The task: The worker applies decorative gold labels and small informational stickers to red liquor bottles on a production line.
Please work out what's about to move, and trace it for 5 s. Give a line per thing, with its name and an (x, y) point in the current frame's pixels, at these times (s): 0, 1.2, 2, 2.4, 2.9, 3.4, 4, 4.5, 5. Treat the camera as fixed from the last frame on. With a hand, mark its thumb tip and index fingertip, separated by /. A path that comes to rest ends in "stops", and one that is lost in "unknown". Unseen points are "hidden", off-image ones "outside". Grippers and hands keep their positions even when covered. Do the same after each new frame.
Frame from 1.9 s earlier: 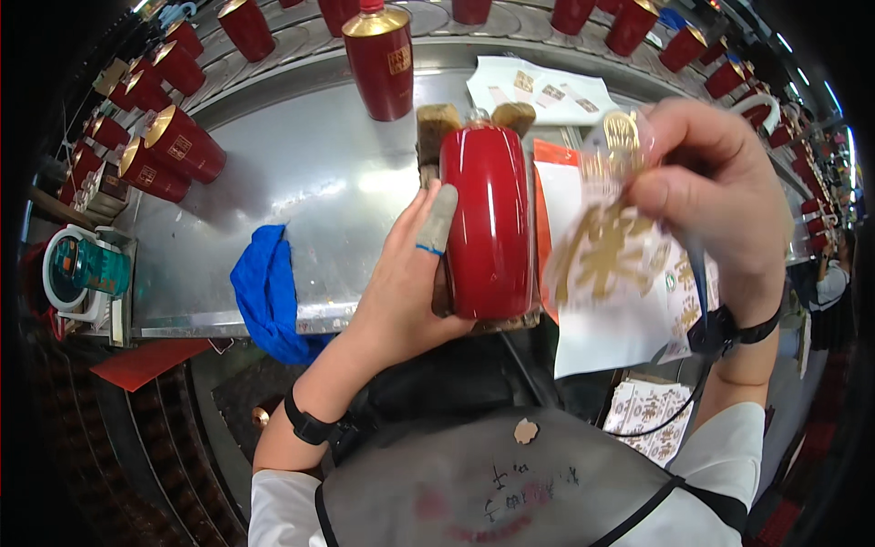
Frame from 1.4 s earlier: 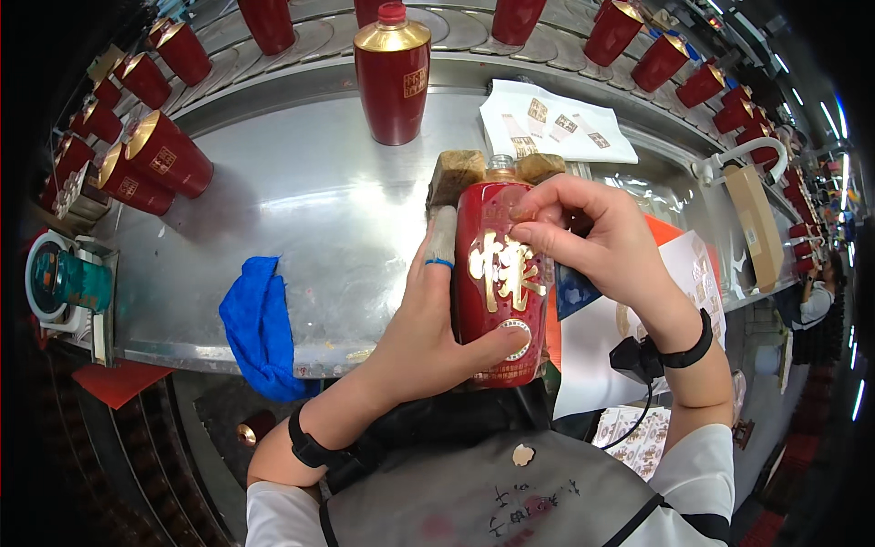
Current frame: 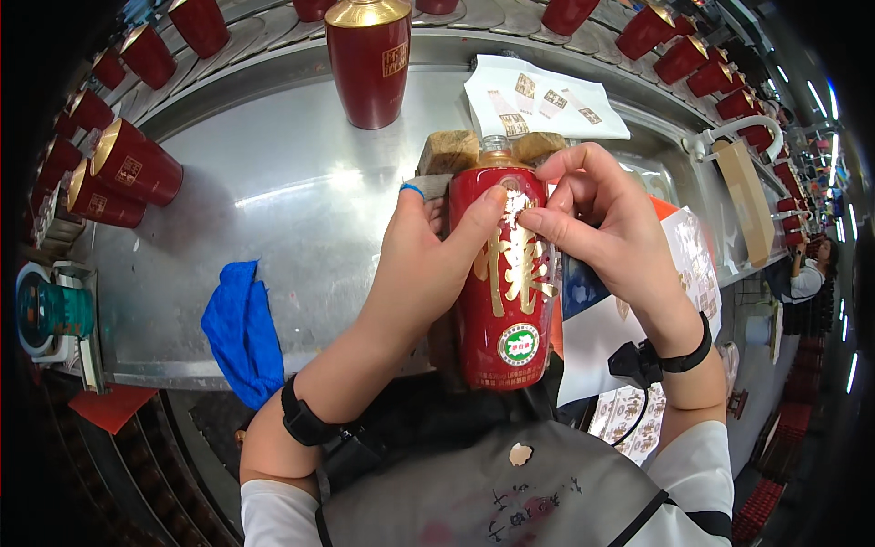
large gold calligraphy decal: (514, 278) (537, 265) (511, 258) (500, 259) (507, 263) (505, 264) (503, 264) stops
dark blue squeegee card: (582, 287) (618, 281) (592, 323) (579, 360) (582, 360) (577, 346) (576, 350) (587, 352) (581, 360)
left hand: (495, 194)/(469, 195) (510, 255)/(482, 226) (482, 267)/(483, 231) (500, 305)/(469, 224) (477, 239)/(477, 222) (497, 203)/(485, 198) (494, 205)/(475, 210) (470, 274)/(461, 228) (487, 304)/(459, 228)
right hand: (530, 218)/(545, 184) (588, 211)/(583, 175) (552, 274)/(544, 202) (529, 332)/(535, 220) (537, 329)/(540, 220) (526, 298)/(533, 209) (525, 307)/(531, 210) (544, 307)/(538, 225) (536, 322)/(533, 229)

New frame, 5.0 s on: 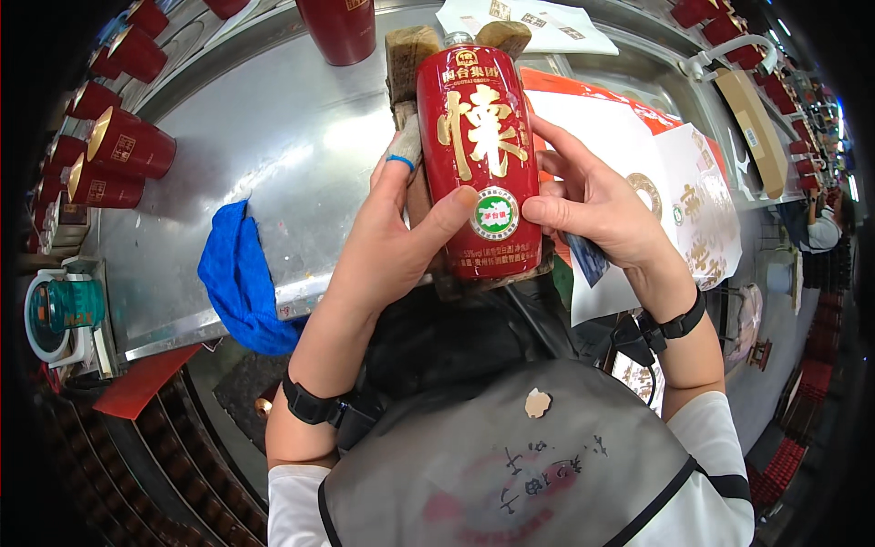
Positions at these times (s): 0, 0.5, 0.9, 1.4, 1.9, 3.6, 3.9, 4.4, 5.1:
large gold calligraphy decal: (481, 150) (470, 155) (488, 150) (485, 146) (477, 151) (484, 147) (485, 148) (516, 143) (520, 141)
dark blue squeegee card: (587, 256) (502, 151) (559, 26) (597, 188) (584, 257) (555, 308) (555, 307) (598, 223) (528, 282)
left hand: (470, 194)/(438, 132) (493, 242)/(431, 143) (509, 243)/(453, 150) (484, 244)/(437, 151) (493, 285)/(422, 147) (483, 257)/(428, 151) (482, 258)/(427, 152) (504, 263)/(452, 137) (506, 260)/(452, 158)
right hand: (525, 207)/(516, 124) (498, 158)/(478, 120) (546, 17)/outside (591, 179)/(593, 160) (576, 261)/(581, 237) (554, 300)/(566, 275) (553, 300)/(567, 276) (570, 252)/(566, 217) (554, 323)/(506, 282)

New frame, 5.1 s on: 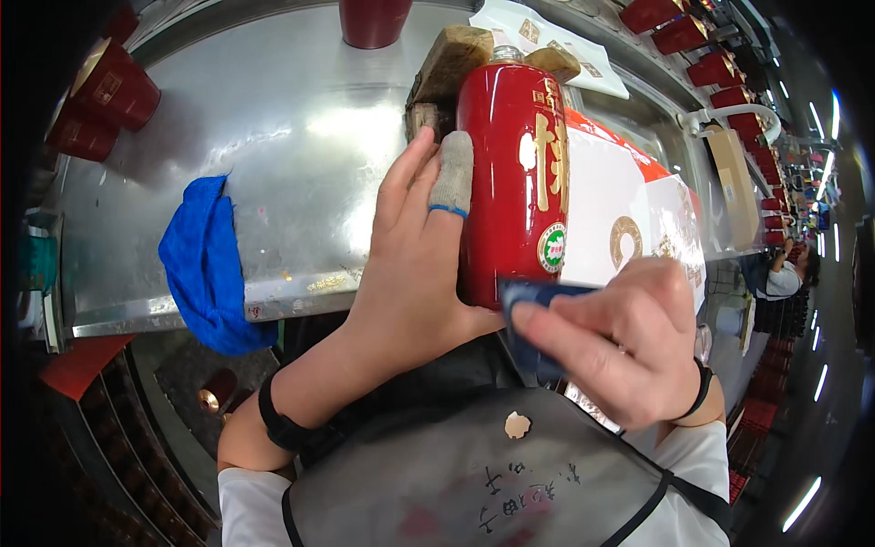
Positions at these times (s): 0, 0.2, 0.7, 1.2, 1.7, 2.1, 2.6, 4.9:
red liquor bottle without cap: (513, 182) (512, 182) (490, 198) (479, 207) (490, 181) (501, 184) (465, 168) (475, 144)
large gold calligraphy decal: (550, 175) (550, 174) (528, 188) (515, 200) (533, 173) (548, 182) (490, 162) (508, 143)
dark blue squeegee card: (544, 321) (545, 347) (610, 83) (560, 123) (547, 229) (512, 357) (584, 249) (694, 306)
left hand: (508, 289)/(479, 177) (509, 292)/(482, 168) (488, 318)/(461, 157) (483, 320)/(456, 162) (490, 298)/(479, 149) (504, 299)/(477, 146) (470, 289)/(438, 157) (488, 313)/(534, 254)
right hand: (559, 361)/(530, 321) (550, 329)/(536, 293) (576, 123)/(569, 93) (576, 99)/(571, 78) (576, 270)/(573, 235) (548, 384)/(525, 355) (579, 239)/(584, 234) (691, 278)/(694, 279)

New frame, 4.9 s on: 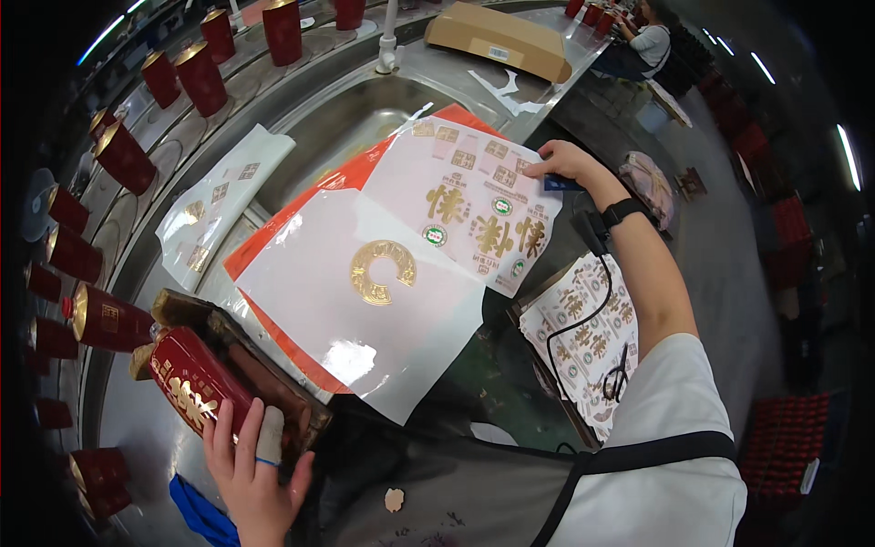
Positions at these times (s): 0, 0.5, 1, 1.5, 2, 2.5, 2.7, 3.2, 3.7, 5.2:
red liquor bottle without cap: (205, 386) (206, 383) (233, 397) stops
dark blue squeegee card: (561, 182) (561, 166) (574, 142) (585, 158) (502, 198) (443, 180) (441, 161) (320, 348) (307, 209) (250, 369)
small square gold decal: (509, 175) (522, 153) (532, 115) (514, 152) (343, 215) (220, 306) (239, 321) (253, 338) (255, 225) (217, 364)
small square gold decal: hidden (522, 156) (534, 121) (520, 155) (406, 237) (398, 187) (399, 186) hidden hidden hidden
left hand: (303, 458)/(271, 416) (287, 451)/(261, 412) (275, 373)/(245, 312) (439, 205)/(409, 170) (349, 228)/(346, 194) (230, 344)/(200, 277) (251, 377)/(212, 305) (265, 383)/(222, 330) (264, 420)/(225, 392) (239, 408)/(199, 378)
right hand: (526, 169)/(537, 162) (541, 145)/(544, 145) (556, 106)/(550, 103) (537, 117)/(524, 119) (423, 170)/(411, 176) (407, 168)/(411, 156) (409, 139)/(414, 115) (245, 352)/(221, 333) (246, 223)/(248, 223) (209, 376)/(202, 357)

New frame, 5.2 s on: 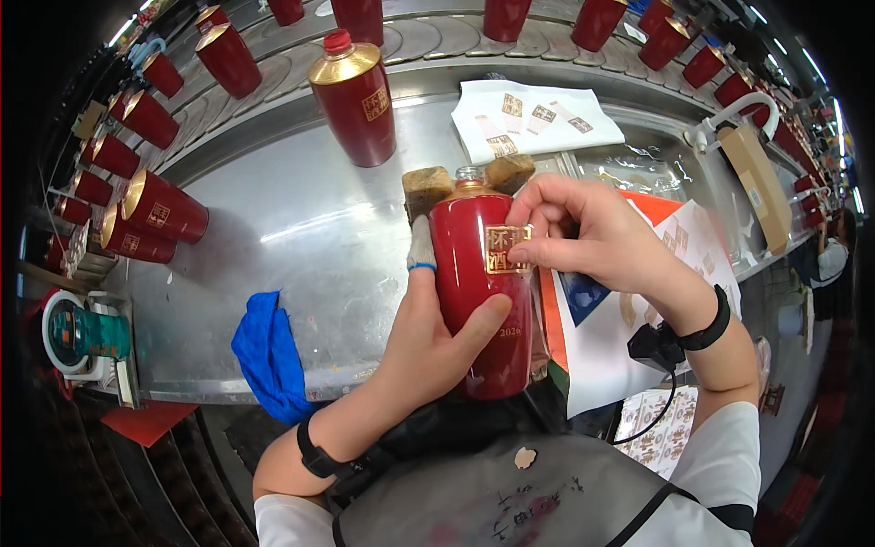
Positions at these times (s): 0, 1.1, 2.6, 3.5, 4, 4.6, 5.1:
dark blue squeegee card: (584, 295) (563, 312) (562, 310) (556, 365) (541, 370) stops
small square gold decal: (507, 249) (486, 249) (486, 248) (485, 238) stops
left hand: (503, 306)/(447, 236) (506, 304)/(460, 245) stops
right hand: (518, 259)/(521, 236) (502, 261)/(498, 204) (503, 257)/(501, 198) (556, 360)/(556, 317) (535, 365)/(541, 332) unknown

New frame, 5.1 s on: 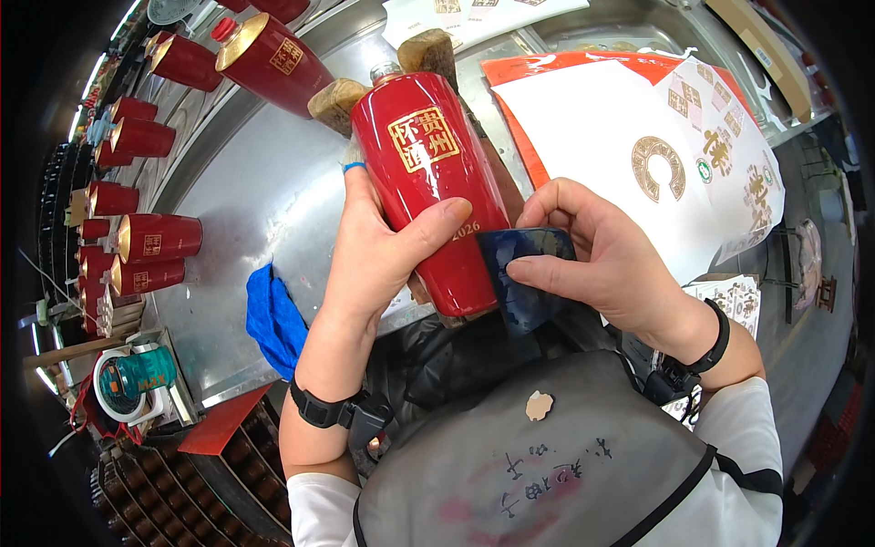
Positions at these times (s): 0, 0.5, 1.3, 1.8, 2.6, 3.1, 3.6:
red liquor bottle without cap: (431, 189) (432, 194) (443, 197) (442, 202) (443, 205) (441, 195) (449, 197)
dark blue squeegee card: (528, 276) (527, 278) (452, 103) (418, 94) (488, 90) (457, 110) (419, 136)
small square gold decal: (422, 138) (423, 143) (439, 163) (443, 176) (447, 193) (442, 157) hidden
left hand: (457, 198)/(413, 154) (460, 206)/(412, 158) (472, 225)/(415, 164) (480, 242)/(412, 159) (385, 173)/(399, 152) (376, 120)/(398, 156) (346, 95)/(422, 109)
right hand: (515, 270)/(519, 230) (515, 272)/(518, 231) (432, 110)/(421, 88) (402, 73)/(398, 55) (497, 116)/(472, 83) (479, 95)/(463, 78) (398, 99)/(376, 77)

